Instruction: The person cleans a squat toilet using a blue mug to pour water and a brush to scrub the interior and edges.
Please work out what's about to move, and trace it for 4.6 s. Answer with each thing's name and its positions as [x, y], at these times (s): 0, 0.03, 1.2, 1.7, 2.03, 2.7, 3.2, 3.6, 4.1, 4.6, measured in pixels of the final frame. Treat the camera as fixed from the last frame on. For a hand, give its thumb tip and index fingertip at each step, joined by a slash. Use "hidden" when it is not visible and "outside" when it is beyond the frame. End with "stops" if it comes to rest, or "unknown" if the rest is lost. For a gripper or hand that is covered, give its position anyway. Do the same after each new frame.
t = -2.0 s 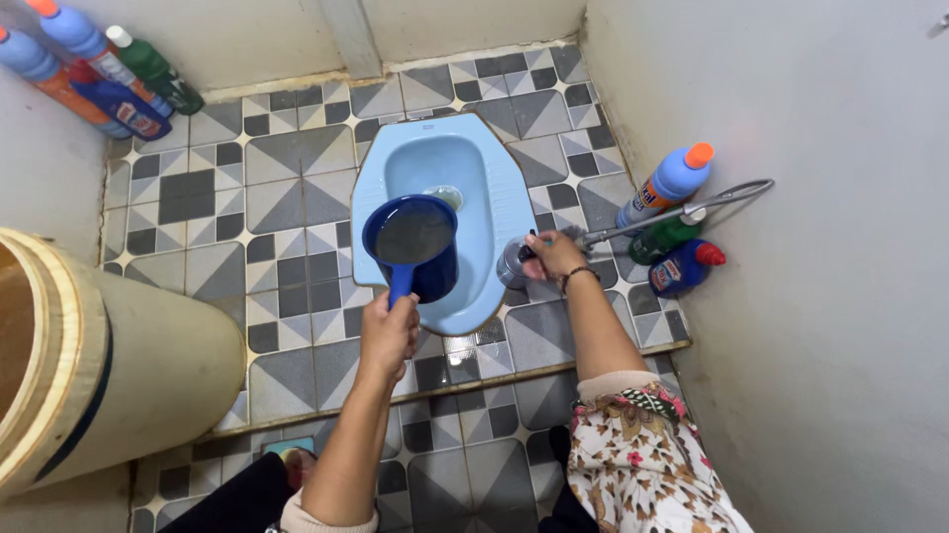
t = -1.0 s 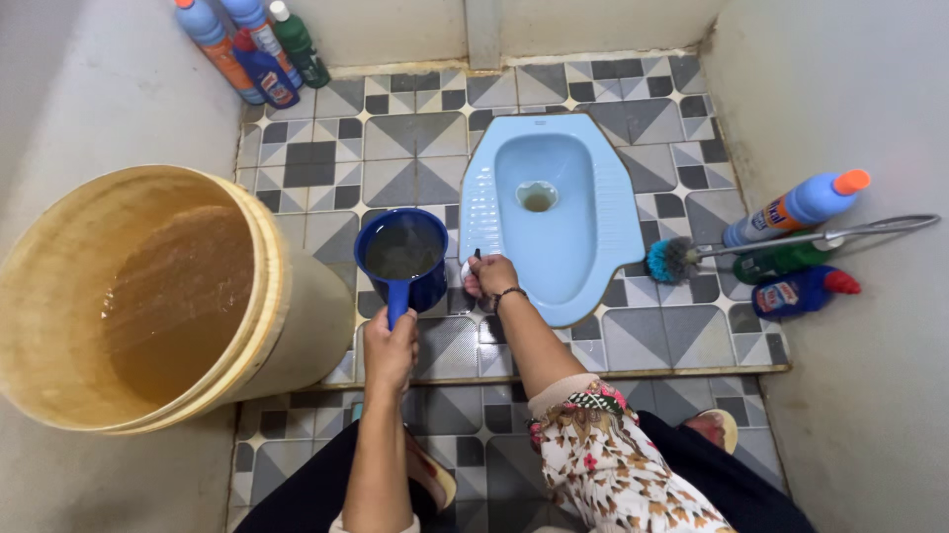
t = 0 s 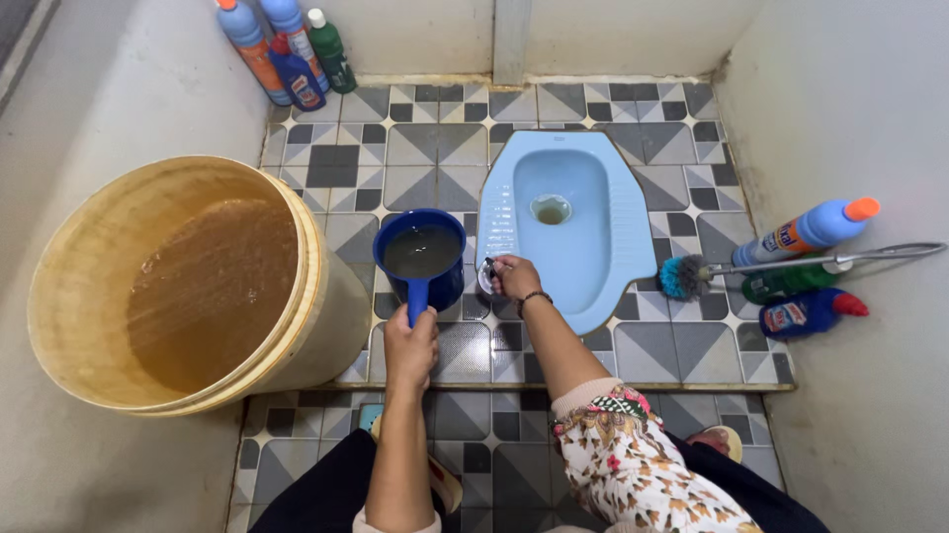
blue plastic mug: [421, 259] [419, 260] [423, 261] [423, 267] [417, 275] [462, 262] [630, 251] [744, 264] [801, 290] [799, 284]
clear bottle with black pump: [489, 277] [488, 278] [491, 280] [483, 292] [482, 295] [526, 292] [680, 279] [760, 319] [781, 347] [806, 355]
left hand: [432, 307]/[432, 315] [432, 308]/[431, 316] [435, 310]/[432, 320] [432, 316]/[430, 326] [428, 319]/[426, 330] [469, 314]/[465, 325] [620, 306]/[614, 313] [729, 319]/[721, 323] [781, 345]/[773, 349] [779, 340]/[771, 344]
right hand: [493, 262]/[488, 263] [493, 263]/[488, 264] [506, 269]/[495, 269] [509, 277]/[506, 285] [505, 282]/[505, 295] [530, 258]/[533, 267] [692, 254]/[701, 252] [774, 301]/[776, 297] [808, 341]/[807, 345] [843, 323]/[845, 320]

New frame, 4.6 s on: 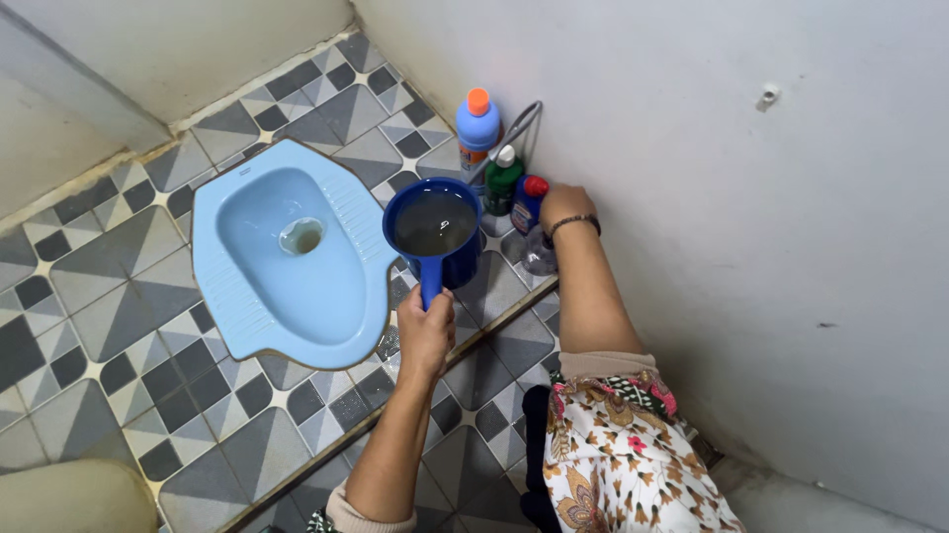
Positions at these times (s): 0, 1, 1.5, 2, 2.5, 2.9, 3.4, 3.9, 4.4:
blue plastic mug: [434, 232] [317, 277] [195, 347] [146, 376] [111, 402] [95, 394] [102, 401] [69, 416] [78, 367]
long-handled toilet brush: [495, 152] [456, 216] [354, 287] [337, 301] [330, 280] [332, 278] [320, 269] [284, 281] [279, 275]
left hand: [449, 292]/[448, 297] [336, 331]/[337, 341] [227, 403]/[228, 409] [191, 429]/[195, 436] [163, 453]/[167, 461] [148, 449]/[151, 449] [144, 456]/[148, 459] [119, 462]/[123, 468] [126, 416]/[129, 425]
right hand: [541, 210]/[545, 205] [453, 197]/[466, 187] [350, 294]/[357, 294] [327, 316]/[335, 318] [325, 298]/[335, 298] [339, 293]/[340, 291] [320, 287]/[320, 287] [270, 298]/[277, 294] [243, 281]/[264, 281]

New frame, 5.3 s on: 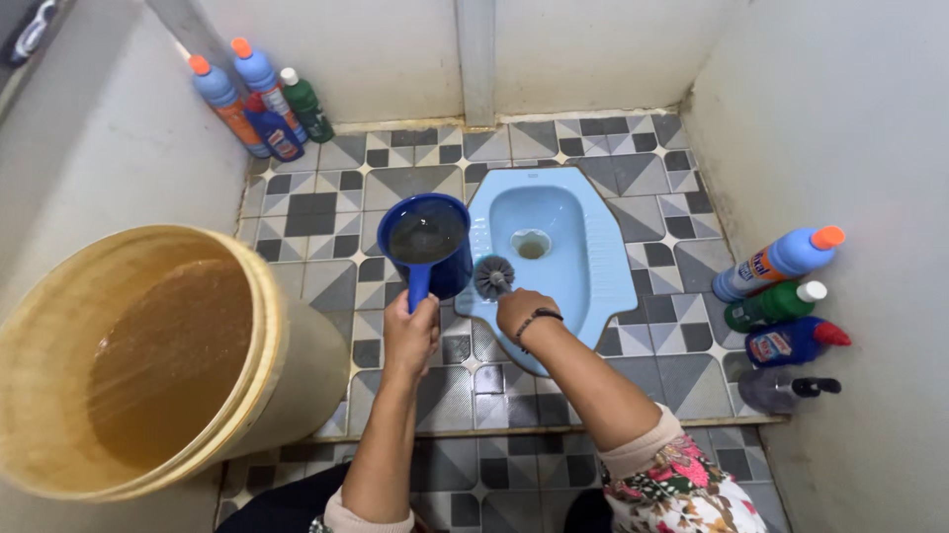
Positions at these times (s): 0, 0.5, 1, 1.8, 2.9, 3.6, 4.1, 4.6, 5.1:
long-handled toilet brush: [504, 295] [505, 288] [494, 264] [490, 268] [492, 280] [503, 294] [493, 269] [491, 284] [496, 288]
left hand: [437, 296]/[435, 304] [430, 290]/[428, 298] [432, 296]/[430, 304] [428, 303]/[426, 313] [425, 302]/[422, 313] [419, 305]/[415, 315] [422, 306]/[420, 313] stops
right hand: [514, 310]/[512, 313] [519, 298]/[522, 304] [496, 293]/[501, 289] [498, 293]/[504, 294] [507, 307]/[509, 301] [510, 320]/[513, 315] [505, 294]/[508, 291] [500, 304]/[504, 303] [506, 315]/[509, 306]

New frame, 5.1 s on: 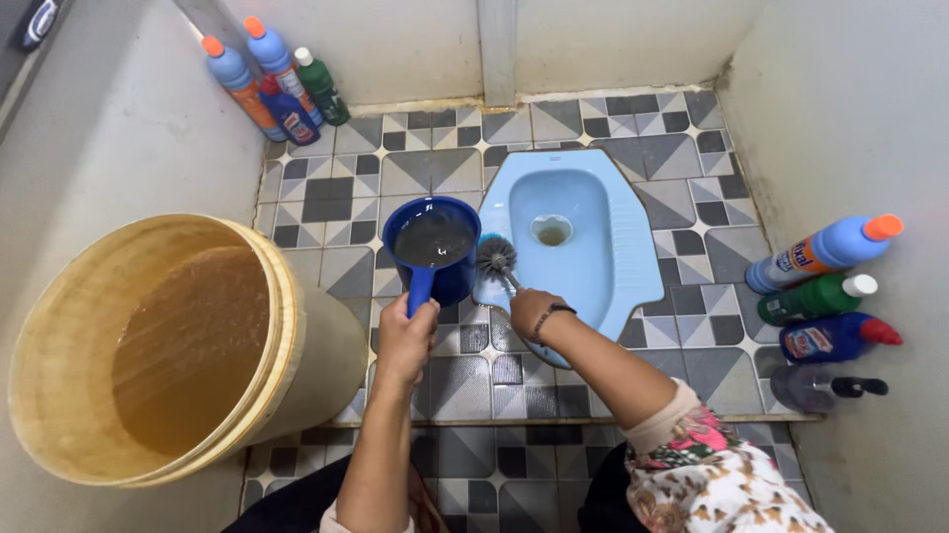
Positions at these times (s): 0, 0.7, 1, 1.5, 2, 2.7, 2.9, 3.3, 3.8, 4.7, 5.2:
blue plastic mug: [432, 249] [490, 207] [533, 217] [579, 227] [586, 230] [588, 229] [591, 226] [590, 232] [587, 231] [558, 242] [548, 245]
long-handled toilet brush: [513, 283] [562, 178] [622, 185] [656, 232] [663, 261] [658, 280] [661, 255] [667, 254] [663, 248] [665, 254] [671, 273]
left hand: [436, 299]/[434, 309] [494, 258]/[492, 266] [532, 266]/[528, 274] [573, 279]/[568, 288] [580, 278]/[576, 285] [580, 278]/[576, 285] [582, 277]/[577, 284] [583, 281]/[578, 288] [575, 282]/[569, 289] [547, 293]/[544, 299] [540, 296]/[536, 301]
right hand: [523, 311]/[526, 301] [567, 195]/[568, 204] [623, 210]/[626, 207] [658, 251]/[658, 249] [668, 282]/[663, 288] [667, 301]/[663, 301] [675, 291]/[669, 290] [677, 287]/[672, 285] [671, 274]/[668, 275] [678, 280]/[671, 275] [682, 310]/[679, 306]

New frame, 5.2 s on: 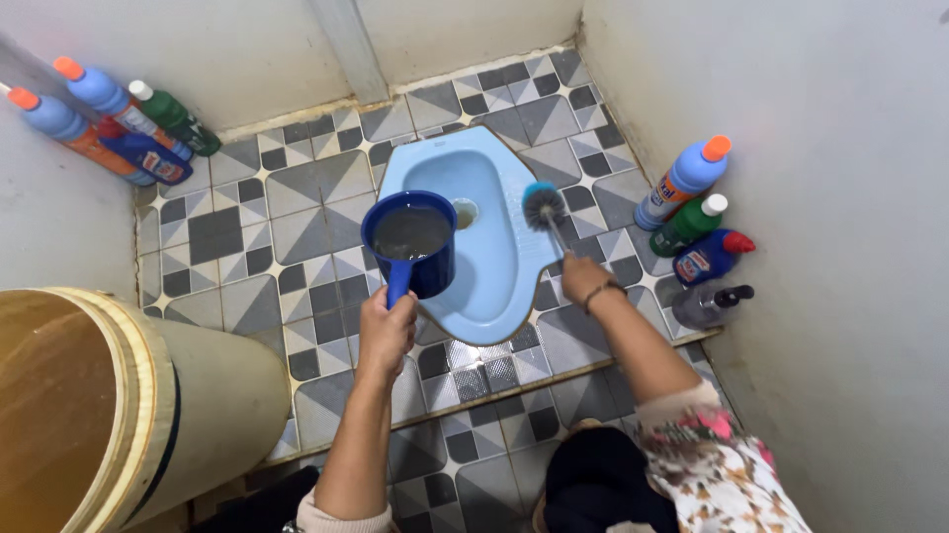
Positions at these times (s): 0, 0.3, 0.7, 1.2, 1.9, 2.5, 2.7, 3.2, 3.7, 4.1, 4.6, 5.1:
blue plastic mug: [411, 243] [408, 238] [421, 239] [395, 233] [311, 259] [323, 262] [322, 267] [320, 270] [340, 267] [359, 261] [379, 257] [373, 245]
long-handled toilet brush: [559, 240] [560, 280] [555, 230] [530, 188] [413, 234] [423, 291] [399, 271] [408, 271] [480, 306] [469, 295] [475, 291] [468, 217]
left hand: [415, 294]/[412, 301] [413, 290]/[411, 297] [423, 290]/[422, 296] [400, 283]/[399, 290] [325, 310]/[324, 317] [333, 314]/[332, 321] [334, 316]/[334, 325] [330, 319]/[329, 329] [345, 316]/[344, 326] [364, 313]/[364, 319] [384, 305]/[384, 313] [377, 284]/[376, 294]
right hand: [575, 272]/[574, 269] [576, 300]/[574, 296] [572, 260]/[563, 255] [535, 215]/[535, 210] [431, 255]/[429, 250] [433, 309]/[439, 303] [408, 294]/[412, 281] [417, 301]/[420, 293] [489, 323]/[490, 320] [485, 312]/[488, 320] [472, 310]/[476, 310] [481, 212]/[483, 217]

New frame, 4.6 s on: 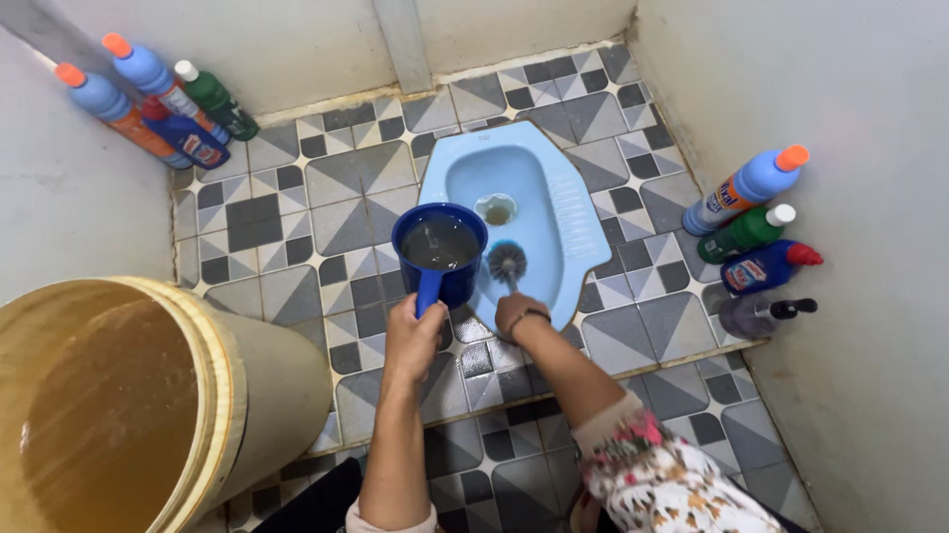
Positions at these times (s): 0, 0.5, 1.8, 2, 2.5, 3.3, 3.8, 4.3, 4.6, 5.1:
blue plastic mug: [439, 253] [430, 239] [411, 232] [404, 231] [407, 234] [404, 239] [409, 239] [413, 240] [403, 232] [404, 237]
long-handled toilet brush: [513, 286] [513, 210] [491, 208] [509, 193] [501, 188] [481, 213] [501, 197] [497, 199] stops
left hand: [444, 303]/[442, 311] [434, 280]/[432, 290] [416, 277]/[415, 289] [412, 277]/[411, 288] [414, 281]/[413, 291] [413, 285]/[411, 295] [415, 283]/[413, 293] [418, 285]/[417, 293] [413, 285]/[411, 295] [409, 286]/[409, 295]
right hand: [510, 305]/[512, 304] [527, 206]/[527, 211] [498, 195]/[503, 197] [519, 179]/[527, 174] [518, 182]/[530, 176] [493, 209]/[501, 210] [514, 177]/[514, 180] [506, 185]/[509, 187] [511, 185]/[513, 191] [506, 192]/[508, 194]

